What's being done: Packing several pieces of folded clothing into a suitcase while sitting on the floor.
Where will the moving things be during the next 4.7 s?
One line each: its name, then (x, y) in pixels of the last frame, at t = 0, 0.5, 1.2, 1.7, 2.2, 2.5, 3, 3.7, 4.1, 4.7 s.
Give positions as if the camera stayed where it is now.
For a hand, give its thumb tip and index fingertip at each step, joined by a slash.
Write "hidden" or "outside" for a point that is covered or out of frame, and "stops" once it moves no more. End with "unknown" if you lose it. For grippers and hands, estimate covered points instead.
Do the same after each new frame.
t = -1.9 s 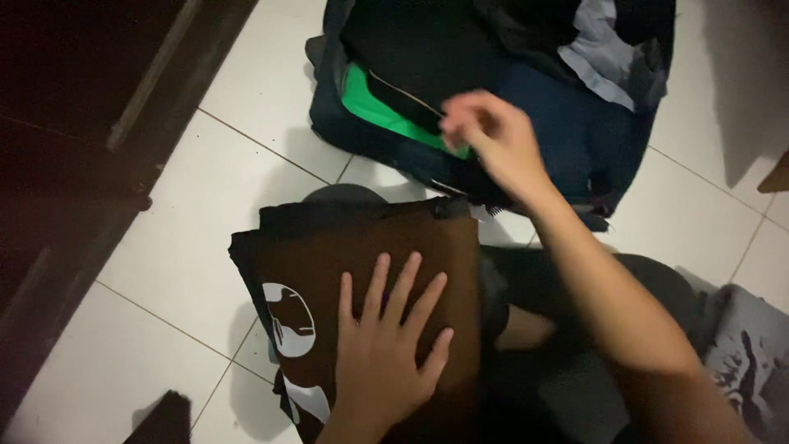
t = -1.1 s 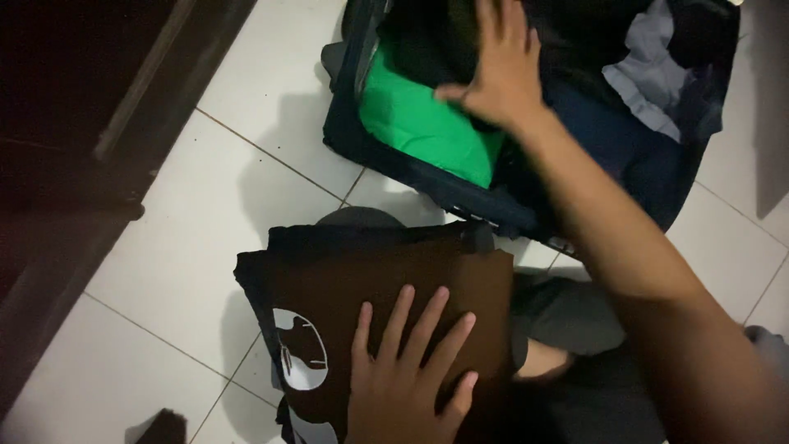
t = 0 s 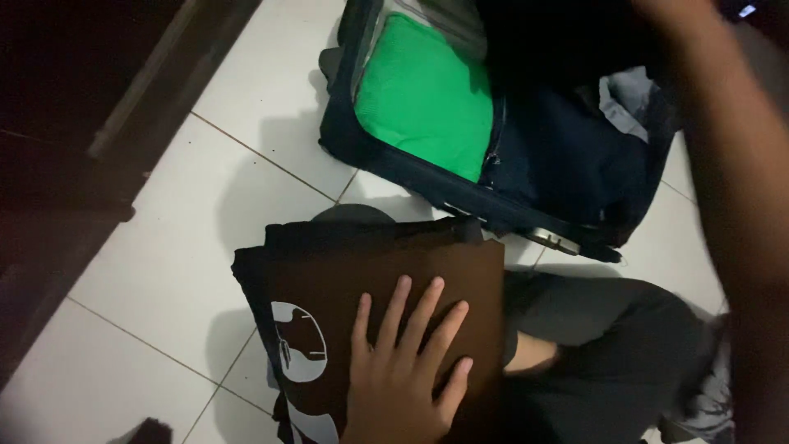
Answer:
stack of folded clothes with brown printed T-shirt on top: (382, 333) (387, 335) (403, 324) (409, 336) (416, 371) (410, 375) (404, 368) (513, 53) (529, 57) (510, 87)
folded black garment with light trim: hidden hidden (437, 65) (441, 60) (481, 80) (481, 80) (481, 80) hidden hidden hidden
left hand: (465, 364)/(460, 303) (472, 364)/(467, 302) (488, 370)/(484, 310) (488, 359)/(486, 306) (434, 362)/(443, 354) (346, 396)/(273, 352) (333, 389)/(320, 357) (407, 12)/outside (417, 28)/outside (500, 64)/outside

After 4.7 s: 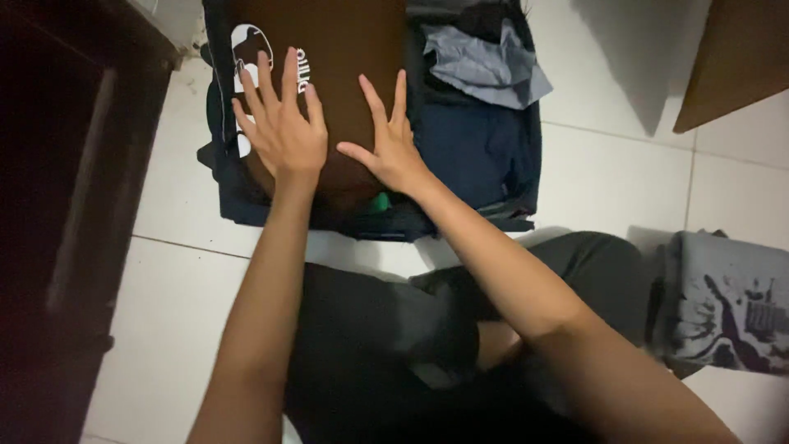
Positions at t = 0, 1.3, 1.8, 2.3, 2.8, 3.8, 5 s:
stack of folded clothes with brown printed T-shirt on top: (323, 99) (286, 128) stops
crumpled black and gray garment: (485, 62) (655, 39) (488, 264) (486, 309) (526, 149) (430, 48) (453, 96)
left hand: (305, 87)/(287, 48) (274, 70)/(271, 40) (487, 279)/(485, 197) (476, 309)/(470, 241) (456, 201)/(460, 171) (441, 194)/(438, 183) (423, 199)/(447, 167)
right hand: (339, 145)/(362, 76) (708, 13)/outside (519, 279)/(522, 238) (509, 304)/(529, 233) (536, 158)/(557, 135) (429, 72)/(419, 63) (479, 217)/(462, 148)

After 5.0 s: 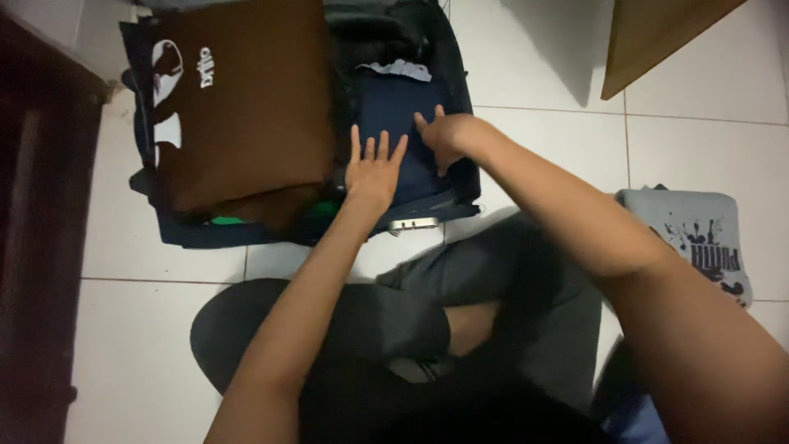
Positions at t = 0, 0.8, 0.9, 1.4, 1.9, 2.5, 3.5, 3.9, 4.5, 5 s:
folded gray Puma T-shirt: (693, 241) (693, 241) (693, 241) (693, 241) (688, 271) (600, 145) (379, 96) (392, 106) (394, 52) (401, 43)
folded olive green garment: (654, 305) (654, 305) (654, 305) (654, 305) (654, 305) (654, 305) (654, 305) (654, 305) (650, 207) (649, 222)
left hand: (387, 169)/(405, 136) (323, 122)/(288, 70) (330, 140)/(294, 83) (342, 130)/(337, 81) (359, 161)/(361, 132) (400, 125)/(422, 121) (357, 73)/(348, 44) (370, 80)/(355, 54) (401, 73)/(386, 27) (382, 96)/(414, 38)
right hand: (441, 179)/(416, 118) (392, 182)/(393, 129) (393, 196)/(392, 135) (574, 194)/(581, 171) (697, 291)/(679, 276) (614, 182)/(602, 177) (378, 111)/(387, 69) (385, 115)/(396, 74) (648, 226)/(671, 236) (641, 237)/(635, 238)

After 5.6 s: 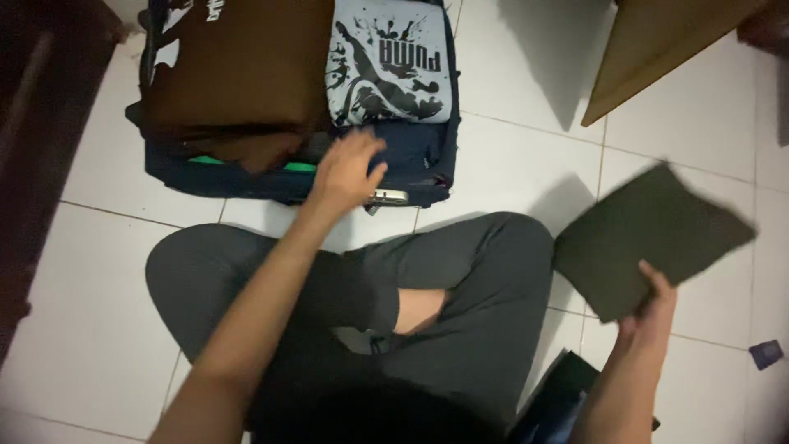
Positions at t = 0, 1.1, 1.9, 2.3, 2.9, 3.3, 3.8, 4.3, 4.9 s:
folded olive green garment: (651, 239) (424, 119) (380, 94) (361, 83) (427, 71) (385, 72) (332, 74) (444, 118) (444, 118)
folded white garment: hidden (351, 103) (357, 102) (365, 122) (355, 113) (355, 100) (356, 116) (365, 114) (365, 114)
left hand: (381, 167)/(380, 139) (319, 129)/(290, 102) (380, 89)/(373, 50) (371, 123)/(365, 97) (372, 78)/(357, 73) (374, 116)/(368, 107) (355, 162)/(336, 157) (376, 166)/(361, 164) (399, 172)/(397, 167)
right hand: (637, 265)/(651, 244) (391, 167)/(352, 136) (386, 141)/(402, 76) (390, 145)/(395, 101) (380, 85)/(386, 66) (386, 123)/(397, 57) (395, 170)/(393, 85) (432, 144)/(441, 130) (449, 169)/(447, 158)

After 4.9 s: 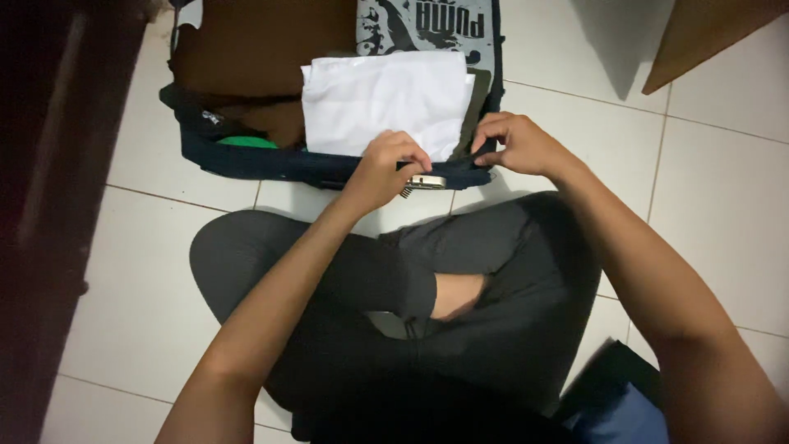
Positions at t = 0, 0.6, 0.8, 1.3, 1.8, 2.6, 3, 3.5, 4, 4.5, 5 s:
folded gray Puma T-shirt: (424, 27) (424, 27) (424, 27) (424, 27) (424, 27) (417, 51) (429, 20) stops
folded olive green garment: (476, 109) (471, 131) (466, 139) (495, 108) (572, 401) (526, 306) stops
folded white garment: (386, 105) (383, 115) (379, 123) (595, 65) (542, 311) (551, 262) (449, 53) (422, 99) (419, 113) (411, 105) (412, 116)
left hand: (422, 171)/(420, 167) (351, 157)/(341, 145) (356, 174)/(324, 158) (325, 146)/(299, 123) (420, 109)/(448, 71) (423, 12)/outside (424, 8)/outside (404, 130)/(397, 110) (365, 149)/(379, 149) (410, 141)/(411, 85) (421, 107)/(412, 84)
right hand: (476, 166)/(475, 153) (384, 106)/(400, 55) (377, 120)/(388, 82) (610, 90)/(588, 60) (550, 283)/(562, 248) (571, 250)/(561, 230) (466, 127)/(467, 91) (413, 144)/(422, 114) (430, 149)/(415, 116) (419, 149)/(413, 93) (428, 147)/(425, 104)

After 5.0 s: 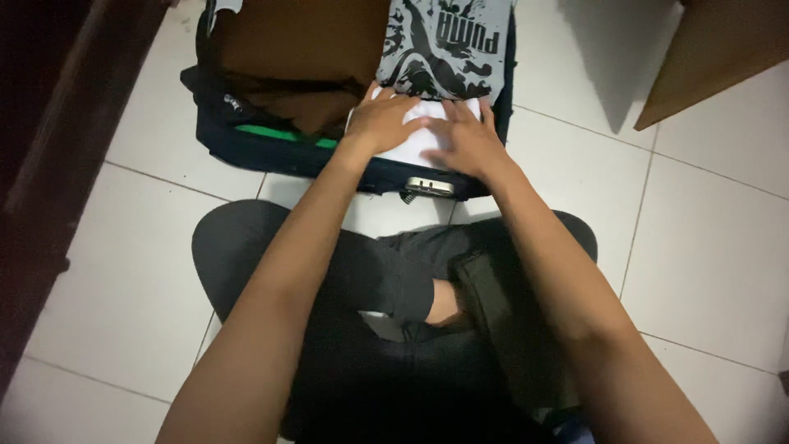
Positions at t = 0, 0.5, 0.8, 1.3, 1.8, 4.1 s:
folded olive green garment: (508, 327) (521, 330) (537, 281) (402, 133) (384, 138) (390, 128)
left hand: (423, 122)/(415, 100) (450, 202)/(444, 182) (446, 217)/(446, 184) (455, 231)/(446, 190) (445, 223)/(438, 192) outside
right hand: (427, 160)/(427, 119) (544, 321)/(574, 312) (577, 294)/(566, 239) (403, 127)/(393, 86) (405, 186)/(369, 124) (370, 162)/(368, 106)

